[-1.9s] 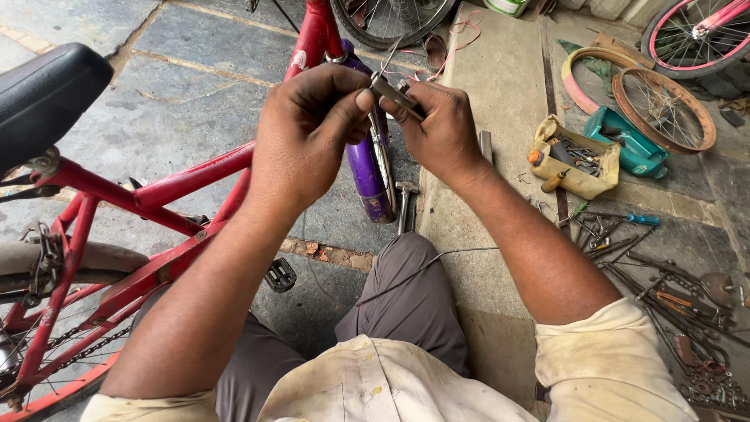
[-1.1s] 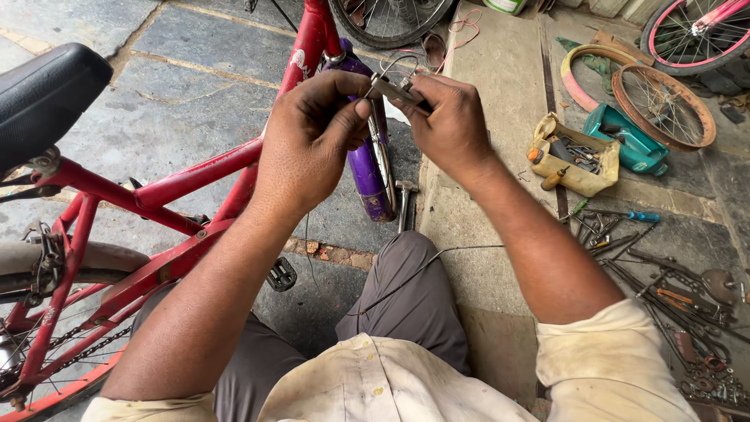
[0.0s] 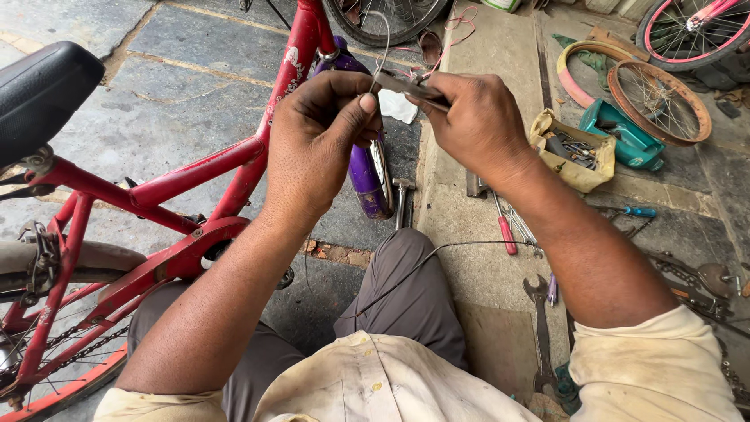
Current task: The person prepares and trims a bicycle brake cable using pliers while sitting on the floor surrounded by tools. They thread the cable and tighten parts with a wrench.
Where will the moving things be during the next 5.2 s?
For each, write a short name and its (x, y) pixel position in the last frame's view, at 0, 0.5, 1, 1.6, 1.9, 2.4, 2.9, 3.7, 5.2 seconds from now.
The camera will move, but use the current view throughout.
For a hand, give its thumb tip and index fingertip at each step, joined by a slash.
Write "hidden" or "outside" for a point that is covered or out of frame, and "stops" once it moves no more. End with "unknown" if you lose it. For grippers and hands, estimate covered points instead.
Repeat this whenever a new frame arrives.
metal pliers: (414, 90) (405, 102) (409, 99) (404, 102) (406, 100) (398, 105) stops
bare silver cable wire: (371, 89) (364, 100) (369, 102) (365, 100) (369, 98) (358, 110) (354, 97) (352, 100) (357, 104)
left hand: (372, 97)/(376, 91) (365, 109)/(366, 96) (371, 114)/(372, 96) (368, 106)/(372, 101) (372, 105)/(376, 100) (356, 116)/(364, 110) (354, 105)/(358, 106) (354, 107)/(357, 97) (359, 115)/(363, 95)
right hand: (417, 102)/(430, 101) (396, 117)/(414, 121) (417, 108)/(430, 107) (397, 116)/(416, 119) (402, 111)/(415, 115) (389, 113)/(406, 120) (399, 114)/(413, 117) (406, 108)/(418, 108) (395, 117)/(411, 122)

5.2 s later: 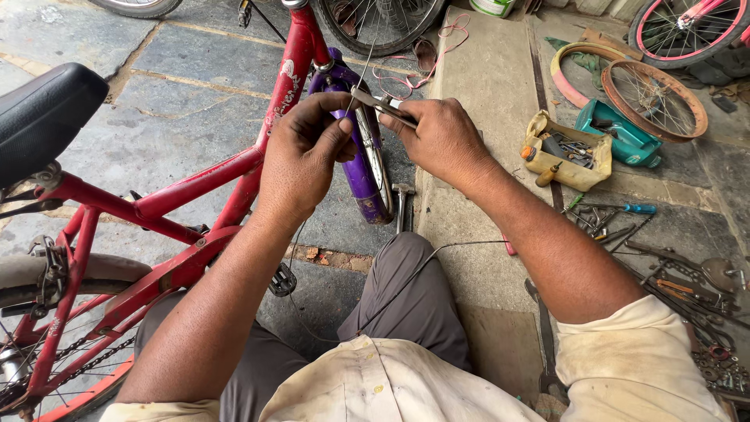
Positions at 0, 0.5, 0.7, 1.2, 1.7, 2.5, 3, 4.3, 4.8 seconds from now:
metal pliers: (387, 108) (382, 117) (387, 112) (384, 119) (389, 109) (390, 111) (393, 111) (402, 101) (394, 116)
right hand: (387, 123)/(403, 127) (385, 127)/(405, 129) (380, 123)/(403, 131) (390, 127)/(405, 131) (403, 118)/(414, 115) (399, 121)/(412, 123) (388, 123)/(403, 126) (397, 116)/(411, 120) (390, 130)/(410, 136)

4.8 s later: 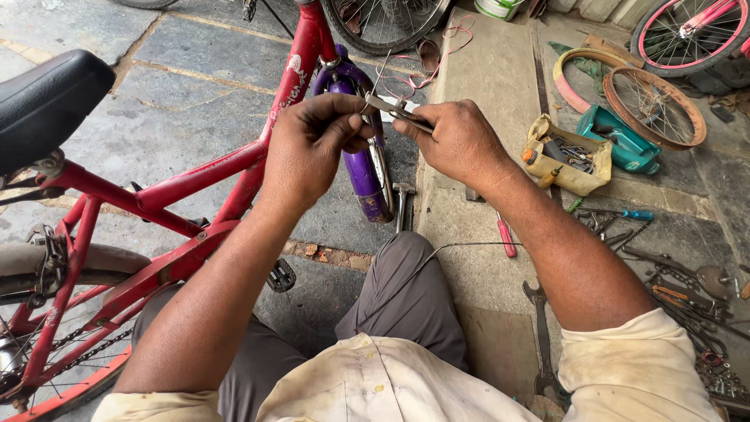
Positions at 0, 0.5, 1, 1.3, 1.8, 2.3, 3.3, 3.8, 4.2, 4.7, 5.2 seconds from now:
metal pliers: (401, 114) (399, 111) (401, 112) (403, 108) (401, 110) (398, 113) (430, 145) (489, 303) (467, 311) (478, 341) (478, 341)
bare silver cable wire: (360, 114) (358, 114) (361, 116) (359, 118) (359, 117) (358, 116) (318, 146) (251, 169) (198, 149) hidden hidden
black sheathed brake cable: (416, 270) (416, 270) (416, 270) (416, 270) (416, 270) (416, 270) (416, 270) (416, 270) (416, 270) (456, 224) (483, 200)
left hand: (358, 116)/(367, 107) (355, 117)/(365, 107) (358, 117)/(365, 112) (359, 122)/(367, 113) (358, 124)/(365, 108) (358, 122)/(364, 110) (320, 139)/(339, 133) (220, 145)/(233, 123) (127, 108)/(138, 105) unknown
right hand: (396, 128)/(416, 134) (395, 122)/(410, 124) (395, 124)/(411, 126) (399, 118)/(416, 124) (396, 116)/(414, 118) (394, 117)/(411, 125) (424, 160)/(439, 175) (484, 312)/(493, 314) (466, 319)/(481, 316) (489, 248)/(483, 263) (463, 240)/(457, 240)

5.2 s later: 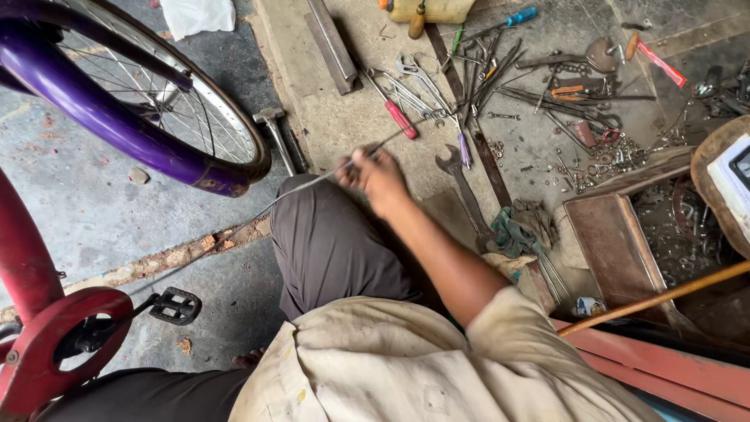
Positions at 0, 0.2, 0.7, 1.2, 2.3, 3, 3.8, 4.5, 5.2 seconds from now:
black sheathed brake cable: (322, 178) (306, 232) (351, 231) (338, 268) outside (78, 362) (113, 349) (157, 369) (178, 314)
left hand: (107, 250)/(42, 223) (216, 251)/(170, 202) (286, 306)/(285, 301) (265, 313)/(261, 293) (205, 249)/(206, 233) (214, 266)/(223, 256) (239, 264)/(252, 257) (238, 271)/(245, 245) (290, 223)/(289, 225)
right hand: (359, 155)/(353, 157) (312, 213)/(293, 227) (391, 169)/(385, 168) (415, 118)/(398, 122) (207, 202)/(195, 215) (290, 121)/(260, 122) (252, 177)/(240, 178) (264, 182)/(256, 183) (290, 199)/(285, 189)

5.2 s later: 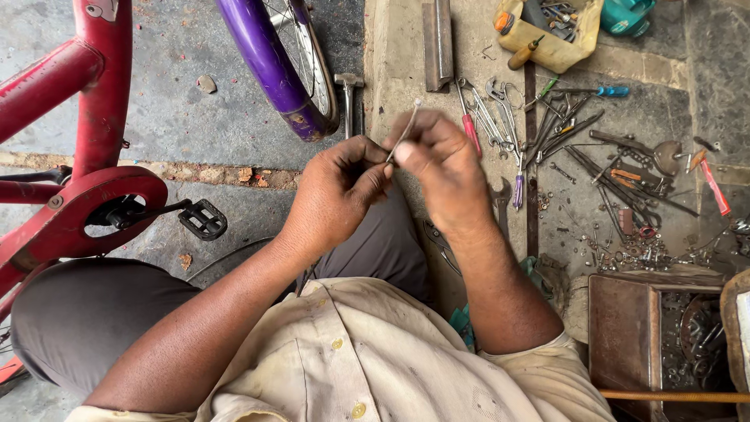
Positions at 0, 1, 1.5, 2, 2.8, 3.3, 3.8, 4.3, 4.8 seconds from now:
metal pliers: (441, 246) (442, 232) (404, 209) (394, 206) (400, 203) (389, 202) (392, 198) stops
black sheathed brake cable: (363, 193) (369, 212) (348, 223) (349, 223) (352, 225) (343, 219) stops
left hand: (390, 169)/(387, 171) (394, 196)/(399, 195) (368, 203)/(372, 196) (363, 203)/(367, 196) (365, 207)/(372, 197) (360, 201)/(365, 196) (362, 201)/(366, 194) (357, 198)/(365, 185) (358, 200)/(366, 185)
right hand: (404, 146)/(402, 135) (437, 244)/(447, 235) (408, 226)/(407, 204) (406, 224)/(404, 195) (424, 213)/(420, 195) (398, 214)/(402, 199) (405, 207)/(408, 193) (393, 206)/(396, 194) (397, 200)/(402, 194)

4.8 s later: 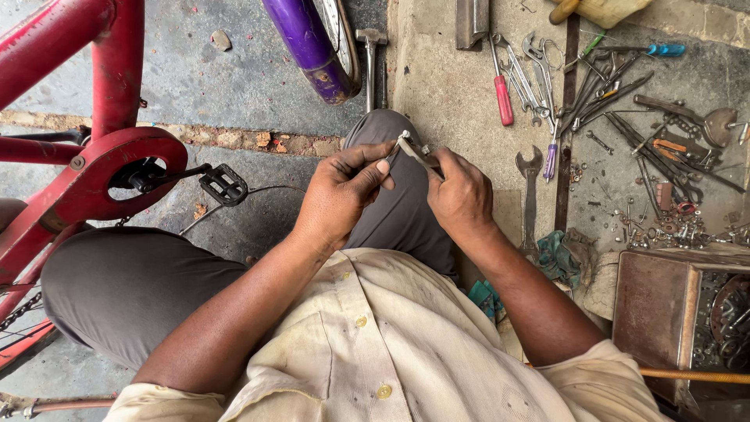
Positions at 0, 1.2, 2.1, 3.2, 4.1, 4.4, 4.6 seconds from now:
metal pliers: (421, 158) (418, 160) (417, 164) (468, 193) hidden hidden hidden
black sheathed brake cable: (368, 184) (371, 184) (371, 179) (337, 192) (341, 185) (345, 184) (355, 185)
left hand: (387, 164)/(395, 149) (386, 163)/(391, 156) (387, 158)/(392, 160) (356, 148)/(368, 145) (360, 162)/(370, 143) (363, 162)/(370, 139) (374, 163)/(380, 137)
right hand: (426, 167)/(431, 161) (438, 167)/(443, 153) (422, 173)/(427, 157) (456, 160)/(460, 143) (382, 142)/(381, 125) (382, 139)/(384, 124) (387, 135)/(390, 123)

